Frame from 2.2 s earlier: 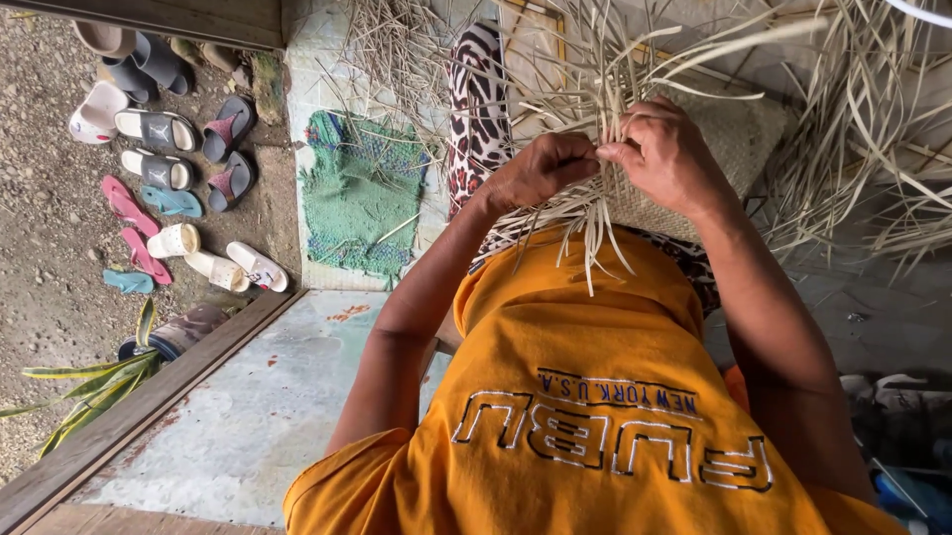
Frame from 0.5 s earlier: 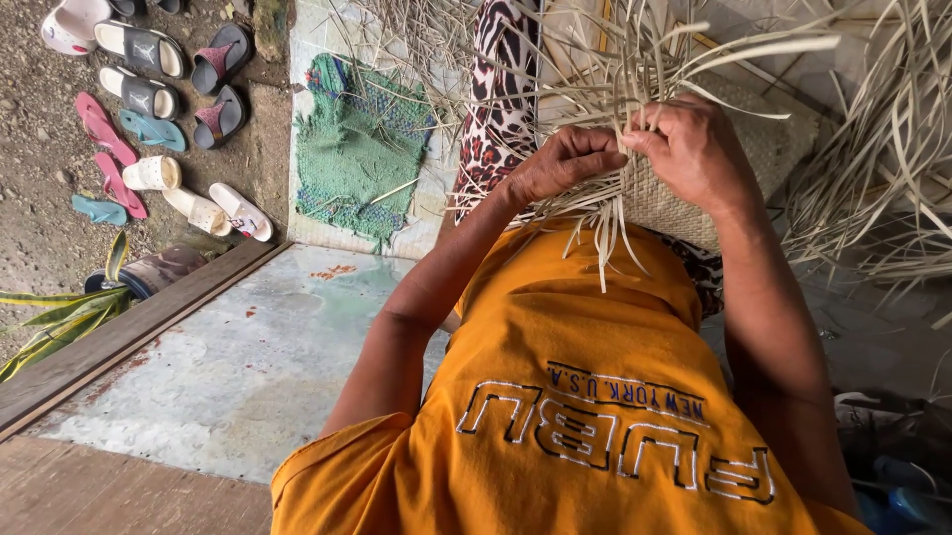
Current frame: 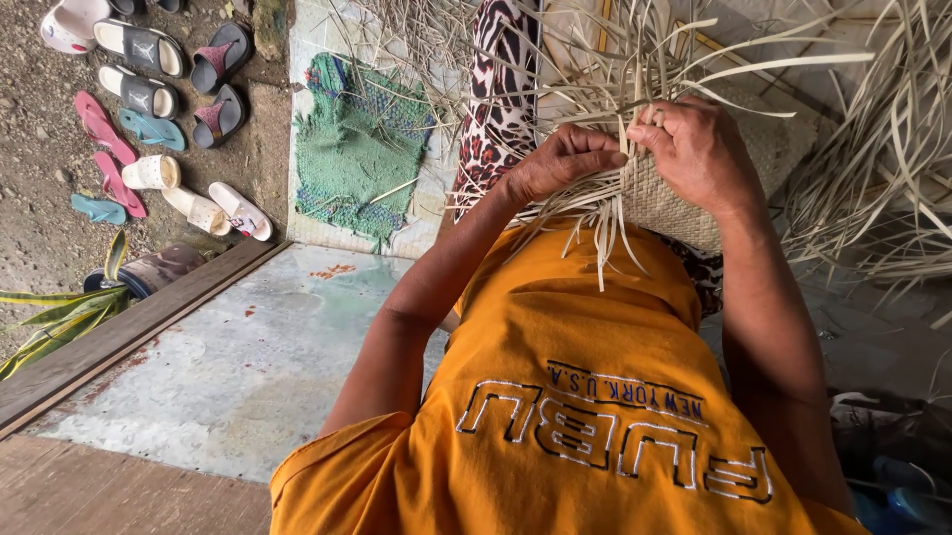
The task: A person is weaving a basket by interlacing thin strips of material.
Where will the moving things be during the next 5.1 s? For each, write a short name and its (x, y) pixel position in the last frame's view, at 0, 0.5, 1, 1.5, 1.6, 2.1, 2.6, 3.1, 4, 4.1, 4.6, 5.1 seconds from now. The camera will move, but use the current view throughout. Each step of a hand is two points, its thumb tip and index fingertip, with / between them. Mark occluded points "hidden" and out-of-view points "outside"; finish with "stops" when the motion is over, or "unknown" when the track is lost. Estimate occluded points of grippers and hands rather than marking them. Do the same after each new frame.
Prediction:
right hand: (640, 128)/(646, 138) (635, 132)/(661, 156) (636, 131)/(645, 134) (640, 134)/(647, 134) (641, 136)/(648, 133) (642, 133)/(653, 138) (640, 135)/(654, 138) (641, 132)/(649, 132) (642, 132)/(660, 142) (642, 133)/(660, 143) (643, 133)/(658, 140) (641, 132)/(661, 150)

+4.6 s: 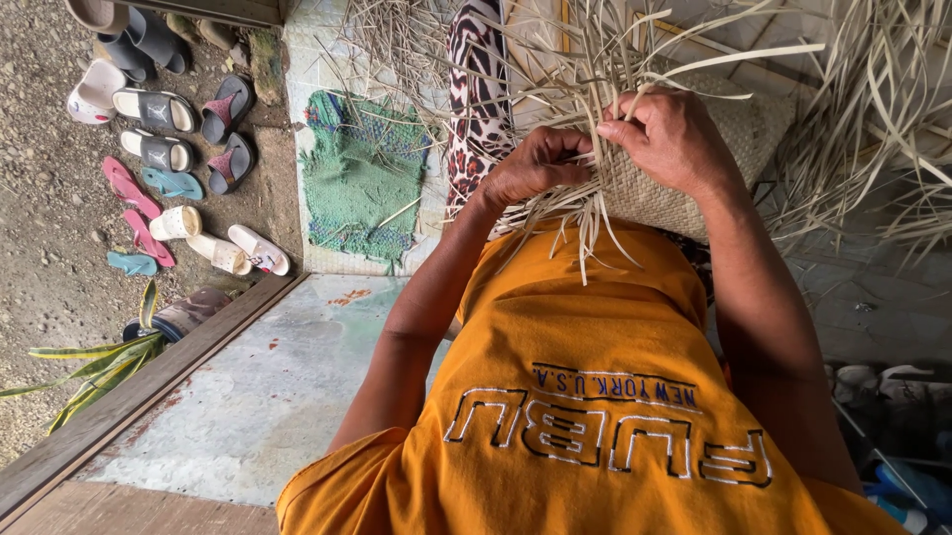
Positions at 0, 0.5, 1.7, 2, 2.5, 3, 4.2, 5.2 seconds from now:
partly woven straw basket: (674, 158) (674, 157) (667, 148) stops
left hand: (586, 179)/(594, 168) (590, 160)/(583, 177) (583, 154)/(585, 167) (584, 157)/(577, 175) (587, 166)/(580, 176) (588, 165)/(581, 175) (591, 169)/(586, 179) (587, 162)/(589, 173)
right hand: (607, 128)/(623, 133) (606, 127)/(628, 142) (612, 119)/(633, 108) (606, 128)/(596, 127) (593, 134)/(600, 133) stops

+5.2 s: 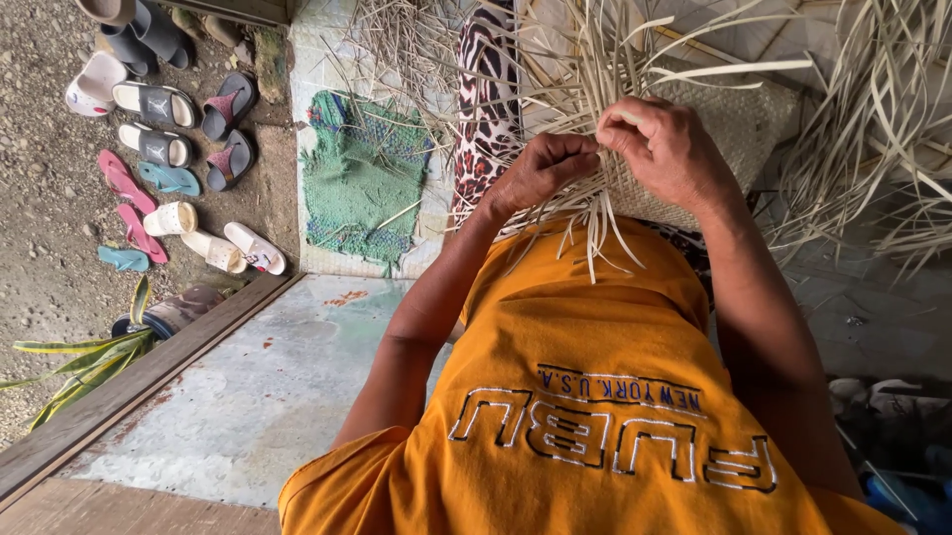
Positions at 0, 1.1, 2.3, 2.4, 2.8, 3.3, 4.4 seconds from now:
left hand: (593, 165)/(595, 177) (598, 159)/(597, 168) (610, 148)/(610, 162) (606, 148)/(612, 154) (604, 161)/(610, 157) (606, 151)/(607, 162) (604, 155)/(592, 164)
right hand: (605, 130)/(611, 135) (619, 138)/(609, 129) (626, 138)/(617, 126) (622, 137)/(613, 123) (617, 147)/(619, 129) (630, 162)/(617, 163) (632, 136)/(633, 141)

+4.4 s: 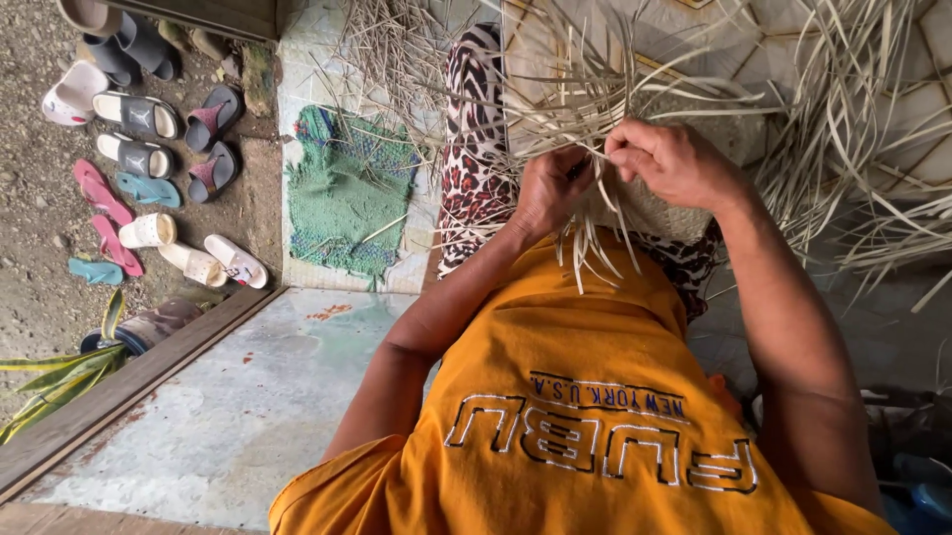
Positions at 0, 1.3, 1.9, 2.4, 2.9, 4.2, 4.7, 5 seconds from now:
left hand: (591, 172)/(580, 181) (580, 159)/(566, 146) (577, 179)/(583, 181) (588, 198)/(584, 176) (576, 173)/(581, 171) (568, 178)/(575, 173) (575, 180)/(574, 187) (575, 181)/(567, 194)
right hand: (617, 155)/(618, 159) (624, 177)/(617, 164) (583, 202)/(597, 197) (601, 186)/(599, 192) (593, 198)/(594, 196) (586, 142)/(584, 131) (574, 144)/(581, 138) (601, 158)/(595, 152)

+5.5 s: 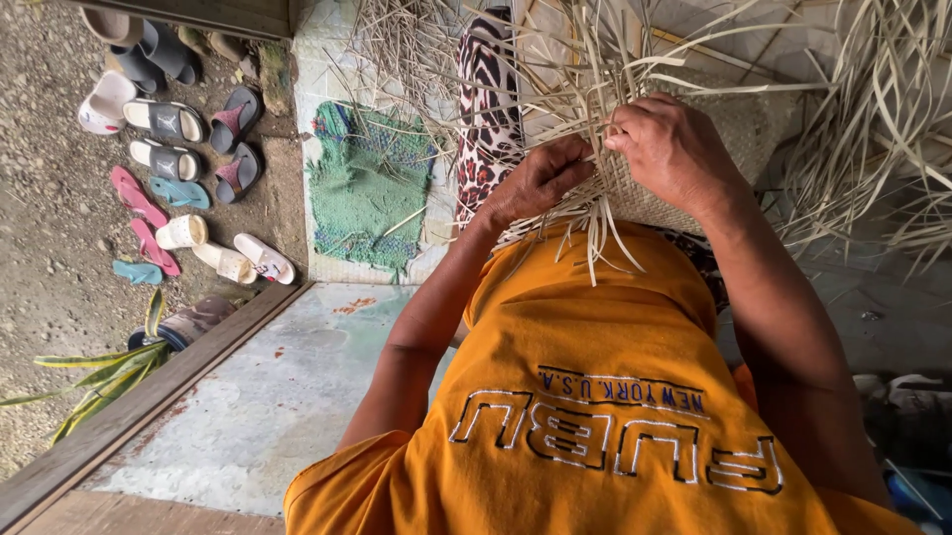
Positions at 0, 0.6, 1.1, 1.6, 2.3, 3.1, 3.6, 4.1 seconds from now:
right hand: (616, 136)/(622, 136) (615, 146)/(621, 140) (611, 155)/(610, 133) (606, 150)/(606, 139) (609, 151)/(605, 129) (606, 134)/(624, 142) (605, 148)/(615, 145) (623, 136)/(604, 139)

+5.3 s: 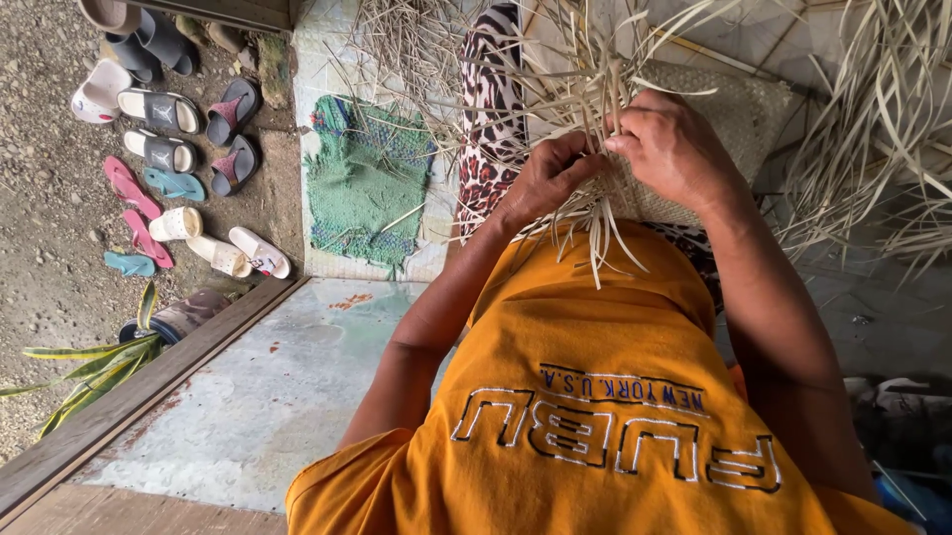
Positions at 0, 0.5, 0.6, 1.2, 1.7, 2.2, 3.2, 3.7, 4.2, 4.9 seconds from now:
partly woven straw basket: (680, 144) (676, 139) (677, 142) (672, 147) (667, 153) (674, 156) (666, 146) (665, 163) (668, 176) (689, 180)
left hand: (600, 166)/(597, 173) (599, 149)/(600, 168) (596, 147)/(597, 166) (602, 151)/(602, 167) (605, 153)/(611, 162) (617, 164)/(614, 174) (609, 153)/(609, 158) (616, 161)/(608, 168) (628, 181)/(609, 188) (645, 182)/(629, 186)
right hand: (616, 139)/(625, 140) (611, 160)/(615, 155) (611, 166)/(614, 165) (617, 140)/(614, 145) (625, 131)/(610, 127) (624, 134)/(627, 129) (620, 146)/(624, 141) (633, 147)/(623, 150) (652, 171)/(656, 174) (685, 188)/(684, 175)

